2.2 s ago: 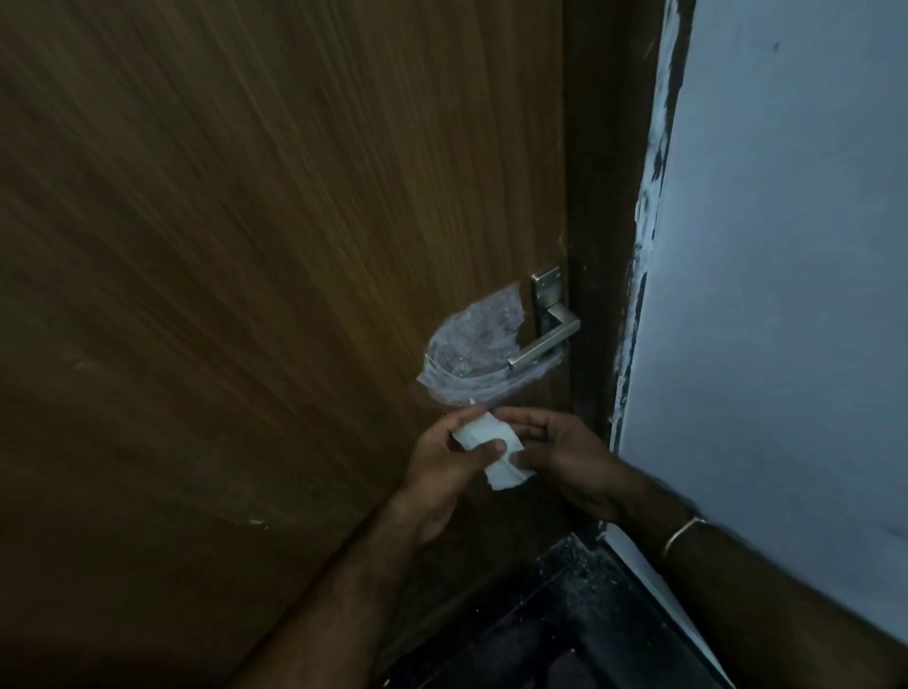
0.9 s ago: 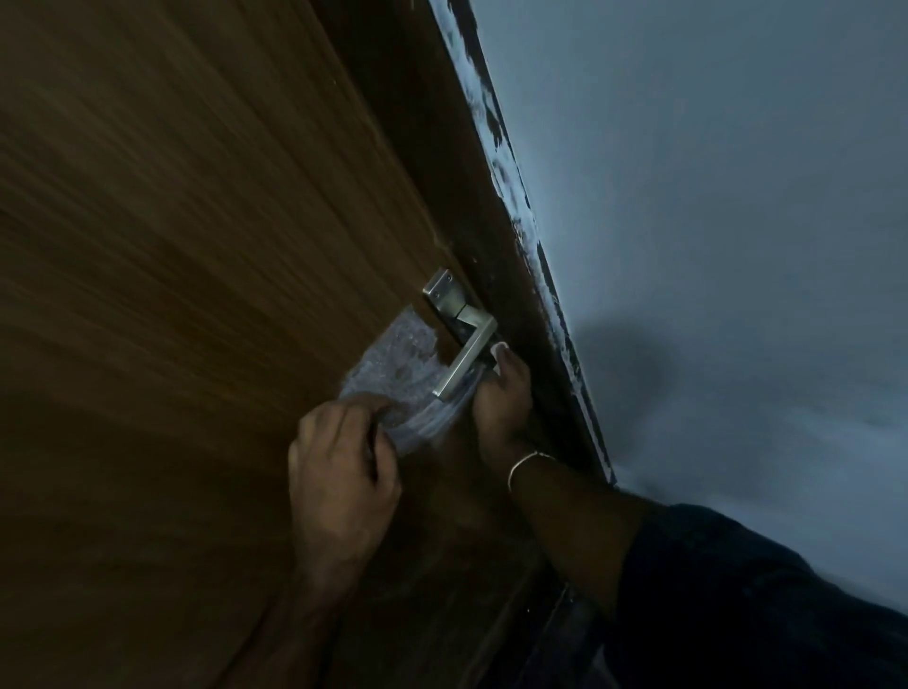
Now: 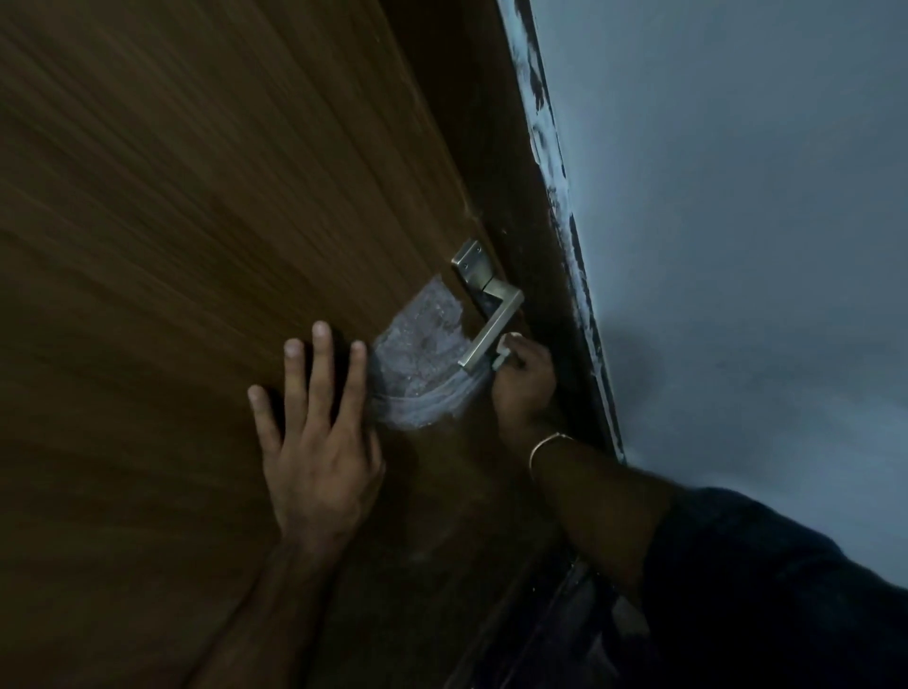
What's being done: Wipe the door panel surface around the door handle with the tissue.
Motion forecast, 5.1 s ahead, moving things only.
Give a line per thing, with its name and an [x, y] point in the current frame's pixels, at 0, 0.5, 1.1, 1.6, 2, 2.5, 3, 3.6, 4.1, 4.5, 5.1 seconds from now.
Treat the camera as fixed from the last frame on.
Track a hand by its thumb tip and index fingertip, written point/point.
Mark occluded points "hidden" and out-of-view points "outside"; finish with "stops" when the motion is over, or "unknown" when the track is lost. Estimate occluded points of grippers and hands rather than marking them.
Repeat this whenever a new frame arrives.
white tissue: [504, 351] [473, 394] [465, 398] [439, 420] [415, 416] [397, 408] [394, 416] [478, 408] [487, 359] [476, 351] [449, 377]
left hand: [365, 424]/[350, 341] [346, 427]/[343, 347] [345, 439]/[340, 356] [342, 440]/[339, 358] [335, 433]/[332, 360] [335, 430]/[324, 364] [333, 429]/[310, 366] stops
right hand: [507, 358]/[506, 342] [476, 388]/[478, 377] [413, 460]/[444, 397] [433, 516]/[421, 429] [428, 513]/[401, 430] [411, 505]/[384, 420] [409, 513]/[379, 429] [434, 468]/[467, 393] [442, 440]/[458, 357] [447, 430]/[468, 352] [421, 460]/[433, 377]

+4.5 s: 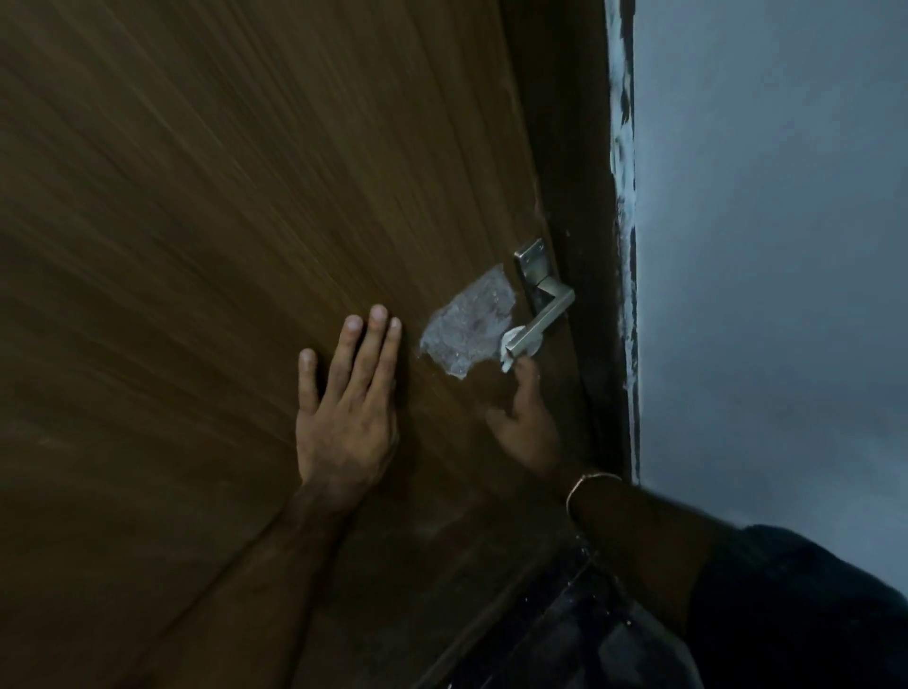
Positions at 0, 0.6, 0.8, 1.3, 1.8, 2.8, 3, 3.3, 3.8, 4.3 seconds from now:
white tissue: [519, 342] [491, 362] [477, 372] [458, 373] [450, 366] [433, 313] [445, 316] [444, 305] [458, 307] [470, 295]
left hand: [385, 385]/[383, 321] [383, 385]/[381, 323] [383, 385]/[379, 324] [386, 390]/[382, 323] [384, 390]/[382, 323] [401, 401]/[386, 326] [392, 398]/[383, 325] [396, 393]/[382, 313] [399, 372]/[388, 283] [403, 373]/[392, 279]
right hand: [481, 411]/[512, 342] [454, 433]/[476, 360] [443, 455]/[463, 367] [425, 459]/[444, 367] [427, 459]/[437, 367] [415, 416]/[419, 321] [430, 414]/[434, 319] [430, 400]/[433, 309] [447, 396]/[447, 306] [441, 385]/[455, 294]

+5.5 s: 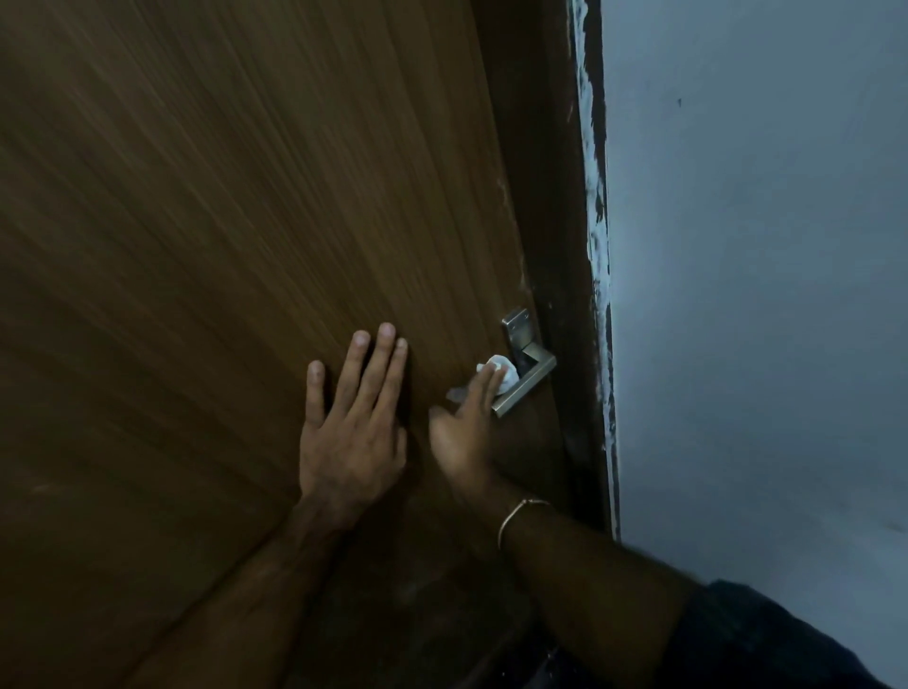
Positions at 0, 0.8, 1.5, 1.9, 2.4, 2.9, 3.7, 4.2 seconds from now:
white tissue: [499, 374] [514, 391] [396, 312] [506, 206] [513, 243] [524, 279] [544, 339] [513, 413]
left hand: [390, 429]/[390, 341] [393, 429]/[390, 340] [373, 392]/[351, 319] [362, 362]/[333, 289] stops
right hand: [437, 406]/[491, 357] [453, 446]/[498, 383] [363, 399]/[377, 318] [471, 307]/[498, 203] [461, 286]/[508, 221] [516, 312]/[517, 278] [565, 358]/[538, 355] [498, 431]/[488, 431]

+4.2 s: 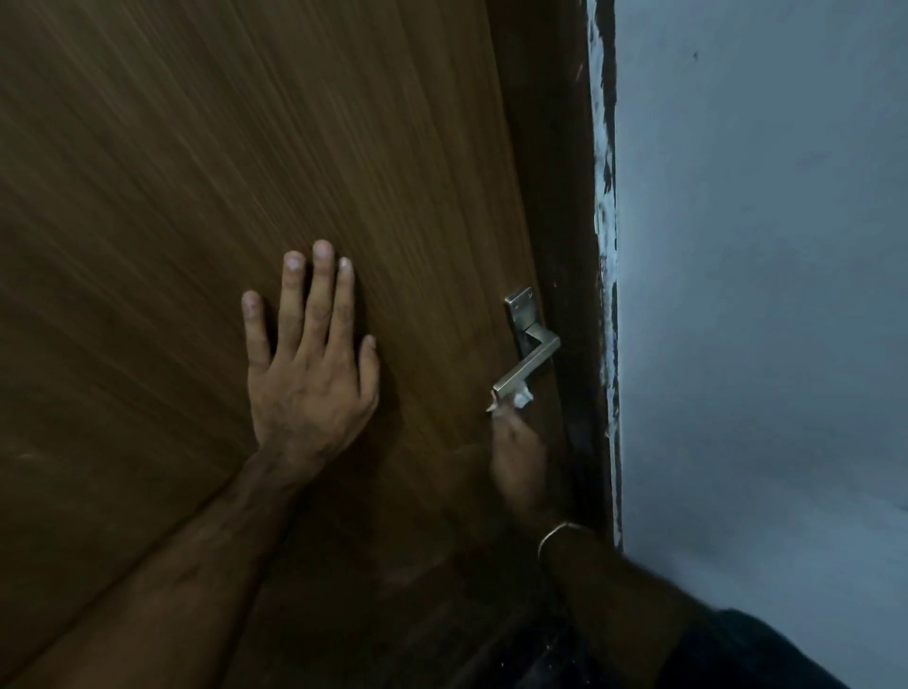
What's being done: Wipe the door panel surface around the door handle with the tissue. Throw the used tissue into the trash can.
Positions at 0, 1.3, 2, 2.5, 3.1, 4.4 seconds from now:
white tissue: [515, 396] hidden [537, 372] [429, 429] [411, 447] [654, 249]
left hand: [364, 334]/[333, 259] [368, 330]/[329, 257] [369, 334]/[331, 259] [366, 342]/[333, 264] [362, 344]/[330, 269] [619, 225]/[654, 212]
right hand: [499, 414]/[490, 415] [552, 300]/[534, 287] [518, 389]/[529, 364] [422, 436]/[419, 422] [406, 451]/[406, 430] [689, 223]/[680, 211]

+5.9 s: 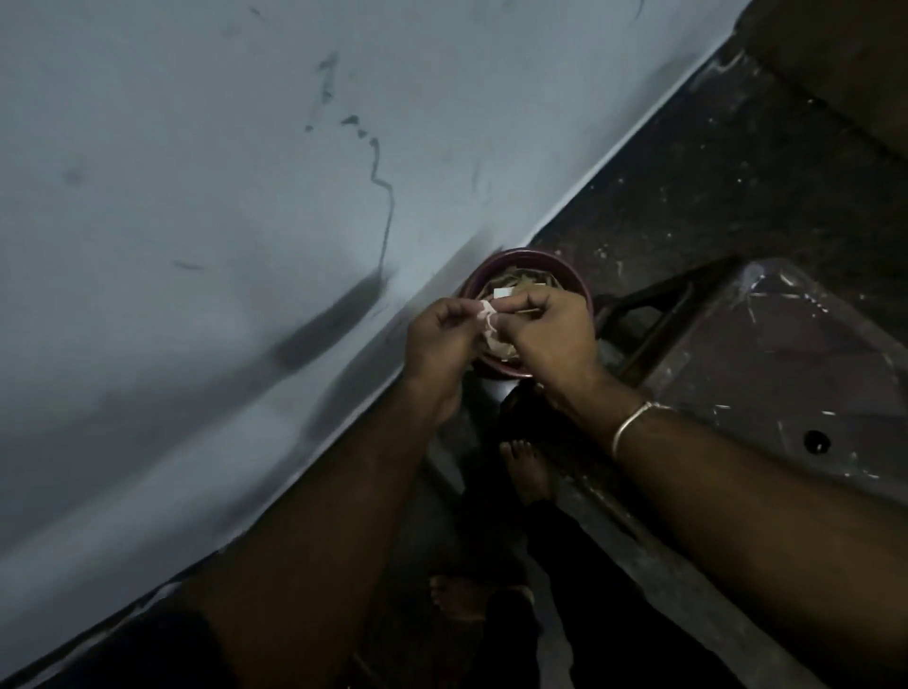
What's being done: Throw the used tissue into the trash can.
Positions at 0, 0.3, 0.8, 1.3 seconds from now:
white tissue: [488, 318] [530, 308] [533, 306] [517, 323]
left hand: [487, 324]/[486, 315] [530, 311]/[523, 298] [529, 315]/[529, 304] [512, 327]/[504, 316]
right hand: [496, 322]/[491, 311] [541, 320]/[535, 309] [537, 301]/[537, 301] [532, 313]/[527, 305]

